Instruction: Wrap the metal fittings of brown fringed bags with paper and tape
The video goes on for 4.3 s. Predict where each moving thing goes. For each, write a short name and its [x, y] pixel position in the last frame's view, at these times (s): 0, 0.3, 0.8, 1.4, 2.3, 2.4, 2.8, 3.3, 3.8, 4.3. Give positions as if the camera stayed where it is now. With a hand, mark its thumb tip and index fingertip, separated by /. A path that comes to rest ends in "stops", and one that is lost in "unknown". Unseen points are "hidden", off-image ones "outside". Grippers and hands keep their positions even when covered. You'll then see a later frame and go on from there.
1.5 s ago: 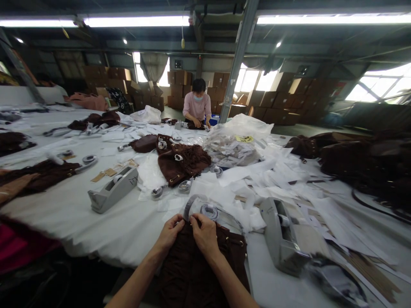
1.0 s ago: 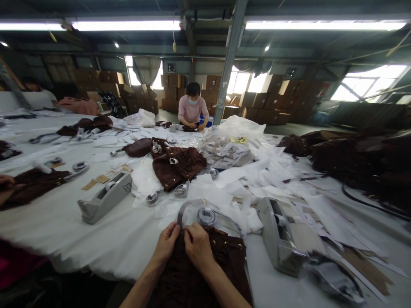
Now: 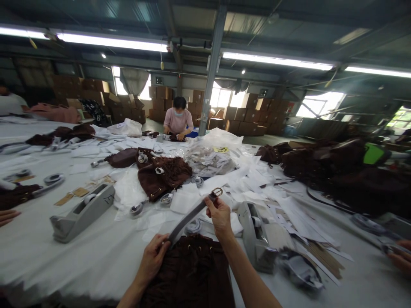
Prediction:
brown fringed bag: [193, 274] [192, 277] [185, 283] stops
grey strap with metal buckle: [191, 215] [191, 216] [192, 219] [197, 221] [181, 226] [180, 226] [179, 225] [184, 225] [186, 222] [184, 221]
left hand: [169, 241]/[173, 236] [170, 243]/[171, 235] [166, 234]/[164, 219] [198, 222]/[188, 231] [179, 220]/[180, 229] [177, 220]/[178, 228] [179, 218]/[179, 228] [183, 217]/[179, 228] [186, 224]/[181, 223] [185, 223]/[185, 228]
right hand: [205, 197]/[207, 200] [209, 196]/[211, 196] [214, 195]/[214, 205] [206, 221]/[200, 217] unknown

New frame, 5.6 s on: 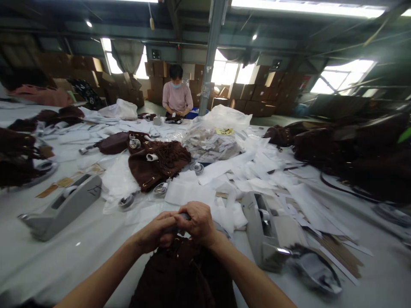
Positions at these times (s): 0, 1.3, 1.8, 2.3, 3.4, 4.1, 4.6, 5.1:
grey strap with metal buckle: [183, 219] hidden hidden [170, 208] [179, 210] [176, 209] [175, 208] [175, 213]
small paper strip: hidden hidden [340, 256] [361, 246] [184, 215] [182, 214] [173, 222] [179, 218]
right hand: [175, 217]/[178, 215] [314, 230]/[308, 228] [344, 262]/[350, 258] [371, 250]/[363, 250] [180, 211]/[177, 215] [177, 213]/[175, 216] [176, 223]/[181, 215] [183, 215]/[177, 216]

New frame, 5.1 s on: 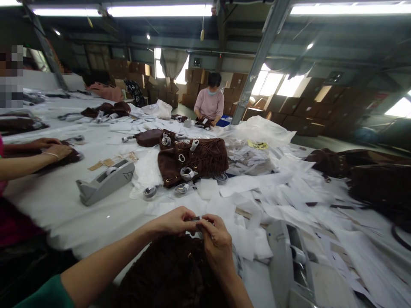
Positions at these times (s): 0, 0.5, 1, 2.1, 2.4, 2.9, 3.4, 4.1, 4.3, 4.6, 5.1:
grey strap with metal buckle: [195, 220] [194, 222] [193, 231] [193, 232] [194, 232] [190, 233] [193, 238] [193, 233] [191, 233] [193, 232] [191, 238]
small paper strip: [198, 226] [199, 227] [199, 231] [198, 232] [198, 231] [197, 232] [199, 236] [196, 238] stops
piece of clear tape: hidden hidden hidden hidden hidden hidden hidden [311, 296] outside outside [204, 251]
left hand: [201, 227]/[194, 231] [202, 221]/[197, 230] [201, 224]/[194, 234] [202, 227]/[199, 233] [197, 229]/[196, 236] [195, 232]/[197, 234] [198, 232]/[197, 233] [198, 239]/[199, 239] [196, 239]/[197, 235] [195, 241]/[197, 235] [195, 242]/[194, 233]
right hand: [203, 224]/[196, 224] [204, 230]/[198, 220] [201, 234]/[197, 230] [201, 232]/[197, 227] [202, 231]/[199, 217] [201, 234]/[194, 228] [199, 237]/[192, 228] [313, 300]/[308, 307] outside outside [211, 252]/[208, 260]

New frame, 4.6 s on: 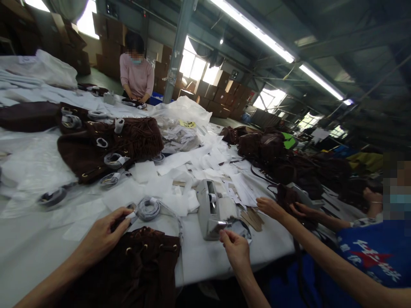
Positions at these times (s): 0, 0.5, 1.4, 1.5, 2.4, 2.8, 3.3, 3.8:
brown fringed bag: [132, 269] [132, 269] [132, 269] [132, 269] [109, 273] [108, 278] [129, 270] [129, 262]
grey strap with metal buckle: [128, 214] [126, 220] [126, 212] [126, 211] [95, 199] [89, 205] hidden hidden
small paper strip: [132, 216] [132, 219] [129, 215] [129, 214] [95, 190] [80, 199] hidden hidden
white wrapping sheet: hidden hidden hidden hidden hidden hidden [110, 199] [119, 188]
piece of clear tape: [222, 226] [139, 224] [130, 215] [131, 213] hidden hidden hidden hidden
left hand: [131, 221]/[134, 215] [131, 221]/[129, 214] [128, 221]/[135, 217] [127, 219]/[133, 213] [96, 182]/[93, 191] [81, 201]/[82, 198] [89, 234]/[95, 237] [120, 189]/[115, 188]
right hand: [219, 231]/[218, 239] [146, 222]/[145, 229] [131, 212]/[136, 218] [132, 210]/[140, 209] [142, 228]/[123, 254] [129, 234]/[131, 234] [145, 220]/[146, 227] [146, 223]/[145, 231]

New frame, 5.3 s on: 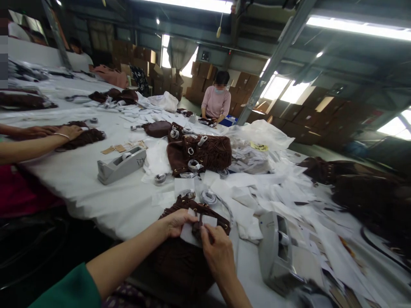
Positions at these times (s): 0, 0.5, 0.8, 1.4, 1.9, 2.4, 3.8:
white wrapping sheet: [196, 228] [197, 217] [191, 218] [188, 225] [188, 220] [187, 218] [193, 228]
left hand: [199, 221]/[199, 219] [199, 221]/[194, 221] [198, 217]/[196, 221] [198, 212]/[191, 215] [190, 215]/[190, 219] [191, 222]/[193, 216] [193, 220]/[192, 229]
right hand: [204, 229]/[204, 225] [196, 222]/[192, 230] [193, 223]/[189, 228] [194, 216]/[197, 227] [191, 212]/[194, 223] [190, 214]/[193, 223] [198, 216]/[198, 227]

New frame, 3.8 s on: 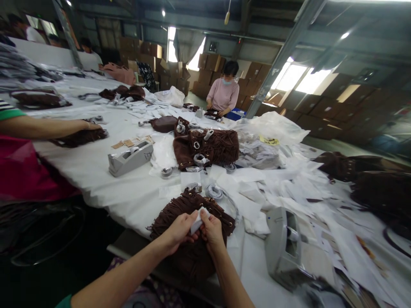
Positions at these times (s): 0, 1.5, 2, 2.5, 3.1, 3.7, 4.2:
piece of clear tape: hidden [303, 267] [284, 271] [264, 275] [198, 217] hidden hidden
left hand: [198, 213]/[197, 222] [198, 224]/[193, 230] [198, 221]/[193, 228] [195, 222]/[192, 228] [194, 227]/[195, 231] [198, 214]/[196, 220] [203, 215]/[199, 220]
right hand: [203, 209]/[203, 220] [307, 265]/[303, 273] unknown

